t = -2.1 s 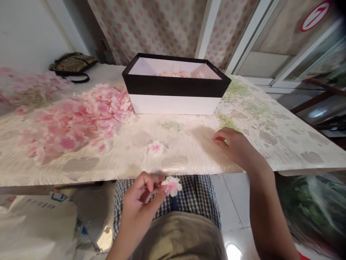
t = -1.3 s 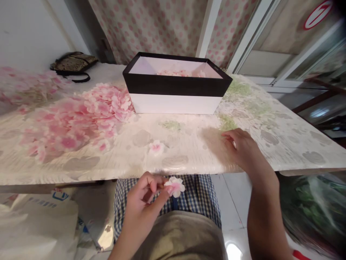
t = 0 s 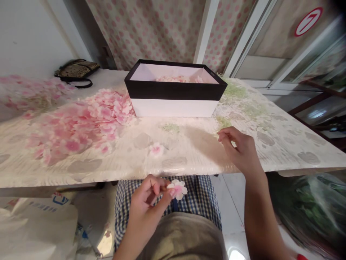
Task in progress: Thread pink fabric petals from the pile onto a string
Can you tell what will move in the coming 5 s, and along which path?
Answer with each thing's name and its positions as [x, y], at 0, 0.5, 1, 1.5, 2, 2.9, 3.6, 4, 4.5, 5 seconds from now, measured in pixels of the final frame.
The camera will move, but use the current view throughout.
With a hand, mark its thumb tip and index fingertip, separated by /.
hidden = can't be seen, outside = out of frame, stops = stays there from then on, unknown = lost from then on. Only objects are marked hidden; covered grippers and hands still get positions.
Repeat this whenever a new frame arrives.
pink and white fabric flower: [177, 189] [178, 189] [179, 189] [179, 179] [183, 169] [193, 183] [194, 193] [190, 195] [186, 200] [169, 156]
left hand: [171, 189]/[157, 198] [172, 189]/[158, 199] [172, 188]/[159, 197] [173, 181]/[159, 193] [180, 173]/[166, 183] [183, 191]/[187, 204] [164, 148]/[163, 150] [175, 142]/[164, 150] [165, 141]/[164, 151] [148, 149]/[152, 166]
right hand: [224, 137]/[219, 138] [209, 139]/[210, 152] [203, 146]/[202, 144] [205, 159]/[205, 156] [192, 176]/[187, 176] [193, 183]/[194, 185] [193, 190]/[193, 193] [192, 191]/[190, 195] [189, 195]/[186, 201] [172, 155]/[169, 159]

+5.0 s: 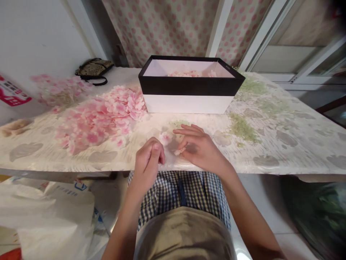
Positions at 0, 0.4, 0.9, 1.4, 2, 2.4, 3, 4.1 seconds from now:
pink and white fabric flower: [180, 151] [198, 182] [203, 205] [196, 210] [194, 208] [194, 206] hidden hidden
pink fabric flowers on a string: [165, 138] [164, 160] [180, 196] [178, 196] [180, 197] [179, 199] [161, 154] [155, 136]
left hand: [160, 142]/[163, 159] [130, 134]/[140, 135] [184, 185]/[182, 182] [189, 191]/[188, 194] [192, 195]/[187, 197] [191, 196]/[185, 200] [153, 147]/[156, 150] [132, 101]/[133, 107]
right hand: [182, 150]/[179, 153] [199, 175]/[197, 183] [209, 199]/[199, 209] [200, 203]/[192, 210] [201, 201]/[193, 208] [199, 198]/[195, 210] [199, 145]/[193, 144] [192, 142]/[185, 142]

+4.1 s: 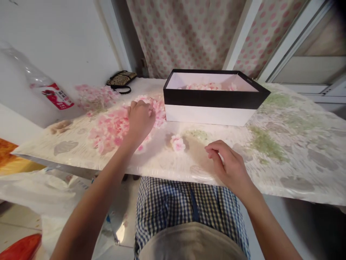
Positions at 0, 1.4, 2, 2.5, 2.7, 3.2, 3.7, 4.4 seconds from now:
pink and white fabric flower: hidden hidden [147, 128] [164, 143] [160, 142] [182, 162] [192, 176] [202, 184]
pink and white fabric flower: hidden hidden hidden [182, 145] [198, 143] [205, 151] [212, 161] [212, 161]
left hand: [156, 109]/[155, 115] [165, 134]/[167, 137] [147, 129]/[145, 131] [163, 144]/[163, 146] [159, 146]/[159, 149] [181, 163]/[180, 166] [189, 177]/[192, 177] [201, 190]/[204, 184]
right hand: [212, 152]/[205, 152] [229, 150]/[228, 150] [226, 150]/[229, 151] [206, 144]/[210, 146] [215, 142]/[218, 144] [224, 173]/[225, 174] [258, 180]/[260, 179] [227, 204]/[231, 209]

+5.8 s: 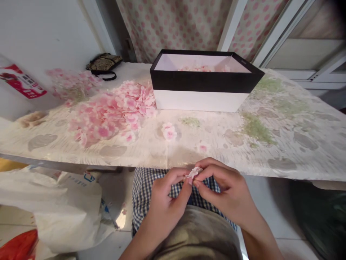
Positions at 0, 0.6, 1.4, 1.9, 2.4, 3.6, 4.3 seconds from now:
pink fabric flowers on a string: [169, 131] [169, 131] [169, 131] [169, 131] [168, 137] [187, 240] [239, 34]
pink and white fabric flower: [194, 173] [194, 171] [201, 183] [215, 190] [213, 193] [224, 214] hidden
left hand: [191, 179]/[197, 176] [192, 178]/[197, 176] [194, 189]/[203, 185] [157, 126]/[160, 124] [171, 129]/[173, 131] [211, 204]/[216, 211] [158, 160]/[172, 134]
right hand: [197, 179]/[198, 184] [198, 178]/[200, 184] [203, 181]/[198, 174] [216, 185]/[210, 189] [214, 188]/[208, 192] [226, 199]/[221, 214] [267, 50]/[265, 35]

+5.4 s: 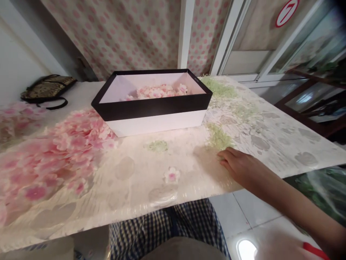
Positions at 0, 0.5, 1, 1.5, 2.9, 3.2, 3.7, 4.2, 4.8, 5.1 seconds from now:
pink and white fabric flower: [172, 176] [172, 176] [172, 176] [173, 180] [166, 181] [173, 179] [173, 178] [167, 182] [163, 197] [160, 195]
pink and white fabric flower: hidden hidden hidden hidden hidden hidden hidden [92, 148] [145, 181] [151, 187]
right hand: [225, 161]/[223, 166] [227, 154]/[226, 159] [215, 150]/[216, 155] [200, 155]/[195, 154] [166, 182]/[170, 189] [168, 180]/[170, 181] [165, 181]/[166, 179] [164, 184]/[164, 182] [161, 196]/[160, 202] [160, 196]/[160, 199]

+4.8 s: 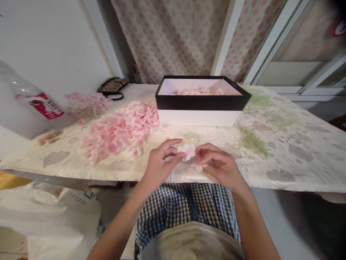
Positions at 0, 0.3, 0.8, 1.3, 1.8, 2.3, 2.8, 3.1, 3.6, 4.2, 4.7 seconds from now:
pink and white fabric flower: [199, 166] [197, 163] [197, 164] [197, 162] [199, 162] [199, 162] [200, 159] [203, 160] [222, 152] [219, 151] [220, 157]
pink and white fabric flower: [187, 151] [191, 155] [193, 157] [196, 156] [197, 156] [197, 156] [197, 157] [196, 160] hidden hidden hidden
thin pale green string: hidden hidden hidden hidden hidden hidden hidden hidden hidden [191, 105] [207, 135]
left hand: [184, 153]/[183, 143] [190, 158]/[192, 150] [192, 163]/[195, 151] [193, 158]/[195, 163] [195, 159]/[195, 164] [195, 159]/[196, 164] [195, 161]/[197, 164] [192, 158]/[194, 161] [176, 141]/[182, 133] [190, 110]/[189, 117] [209, 135]/[208, 141]
right hand: [199, 163]/[198, 167] [199, 162]/[199, 164] [199, 162]/[200, 163] [198, 162]/[201, 164] [198, 163]/[202, 165] [198, 164]/[203, 165] [198, 161]/[199, 157] [203, 158]/[201, 159] [215, 150]/[222, 152] [216, 148]/[218, 150] [219, 156]/[225, 158]

